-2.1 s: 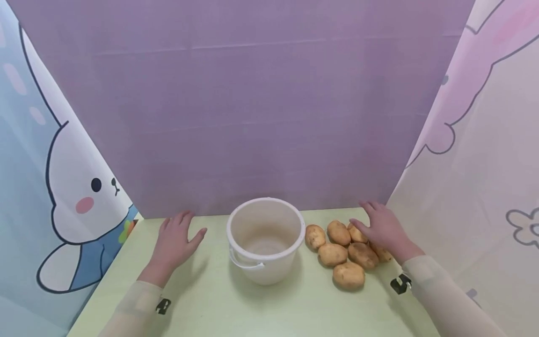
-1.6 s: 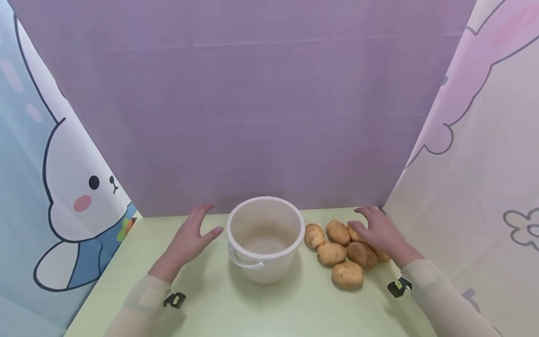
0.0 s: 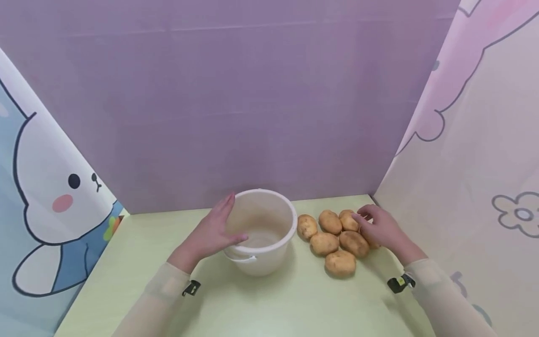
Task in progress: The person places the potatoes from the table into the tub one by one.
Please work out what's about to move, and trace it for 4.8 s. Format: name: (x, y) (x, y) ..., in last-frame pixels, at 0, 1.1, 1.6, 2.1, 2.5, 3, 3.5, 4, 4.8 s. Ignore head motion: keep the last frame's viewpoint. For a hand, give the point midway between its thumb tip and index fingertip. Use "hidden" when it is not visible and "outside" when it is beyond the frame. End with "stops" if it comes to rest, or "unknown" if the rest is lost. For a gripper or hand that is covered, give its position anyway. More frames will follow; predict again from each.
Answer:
small yellow-brown potato: (371, 238) (371, 238) (370, 234) (370, 233) (372, 225) (363, 218) (348, 207) (331, 200) (302, 192)
right hand: (355, 215) (364, 223) (363, 226) (363, 225) (366, 219) (357, 212) (342, 203) (323, 197) (293, 192)

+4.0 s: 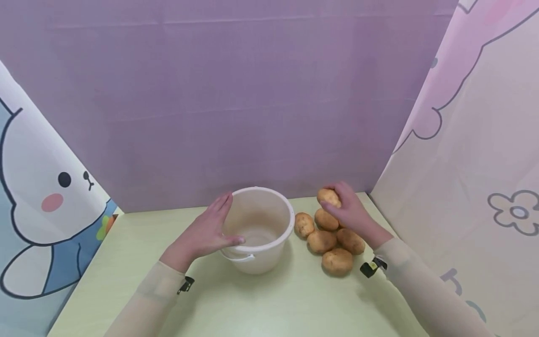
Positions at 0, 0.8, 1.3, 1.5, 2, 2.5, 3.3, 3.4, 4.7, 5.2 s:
small yellow-brown potato: (329, 198) (300, 191) (283, 194) (277, 194) (264, 196) (255, 197) (251, 200) (252, 211) (254, 236) (254, 236)
right hand: (321, 196) (291, 191) (273, 194) (266, 195) (254, 198) (246, 200) (242, 202) (242, 202) (281, 200) (302, 217)

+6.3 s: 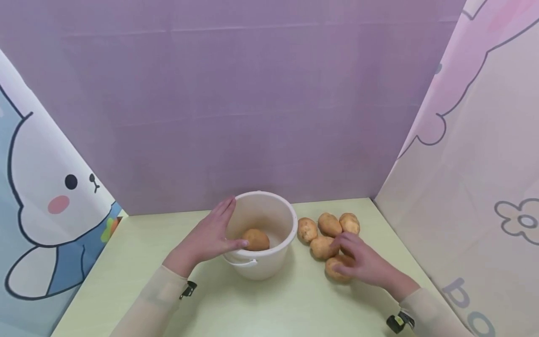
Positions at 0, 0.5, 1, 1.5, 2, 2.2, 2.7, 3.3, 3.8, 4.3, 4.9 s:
large yellow-brown potato: (340, 269) (340, 269) (340, 269) (339, 269) (339, 269) (339, 269) (337, 261) (333, 248) (324, 231) (315, 220) (300, 211)
right hand: (331, 261) (332, 266) (330, 270) (330, 273) (329, 273) (329, 271) (329, 263) (323, 251) (313, 235) (304, 224) (290, 214)

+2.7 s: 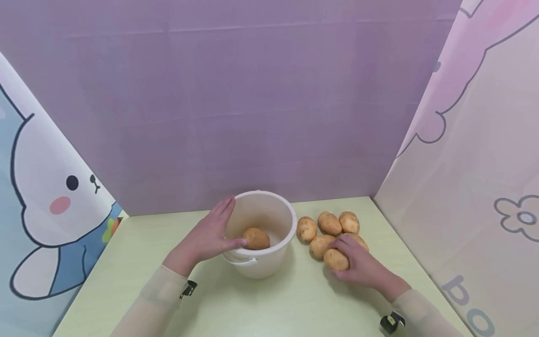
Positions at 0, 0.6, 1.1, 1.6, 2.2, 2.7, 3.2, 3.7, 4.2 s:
large yellow-brown potato: (337, 259) (333, 247) (323, 230) (314, 219) (299, 210) (287, 207) (276, 207) (268, 211) (265, 214)
right hand: (328, 262) (323, 249) (313, 234) (304, 223) (289, 214) (277, 212) (267, 212) (259, 216) (256, 219)

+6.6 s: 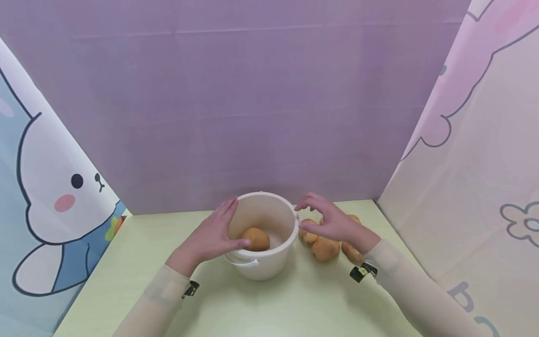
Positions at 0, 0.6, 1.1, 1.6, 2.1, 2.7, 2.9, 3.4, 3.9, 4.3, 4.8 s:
right hand: (296, 219) (313, 227) (318, 232) (317, 241) (317, 245) (316, 250) (315, 250) (316, 251) (317, 252) (317, 251) (318, 247)

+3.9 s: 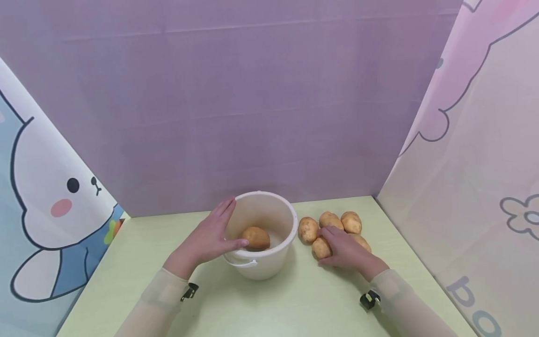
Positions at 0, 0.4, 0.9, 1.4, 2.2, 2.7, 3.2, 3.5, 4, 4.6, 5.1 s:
oval yellow-brown potato: (323, 247) (322, 247) (324, 244) (323, 240) (321, 232) (320, 225) (318, 219) (315, 214) (304, 210) (281, 207) (270, 206)
right hand: (316, 251) (317, 249) (317, 246) (316, 243) (312, 236) (311, 229) (309, 223) (306, 221) (294, 216) (272, 212) (262, 211)

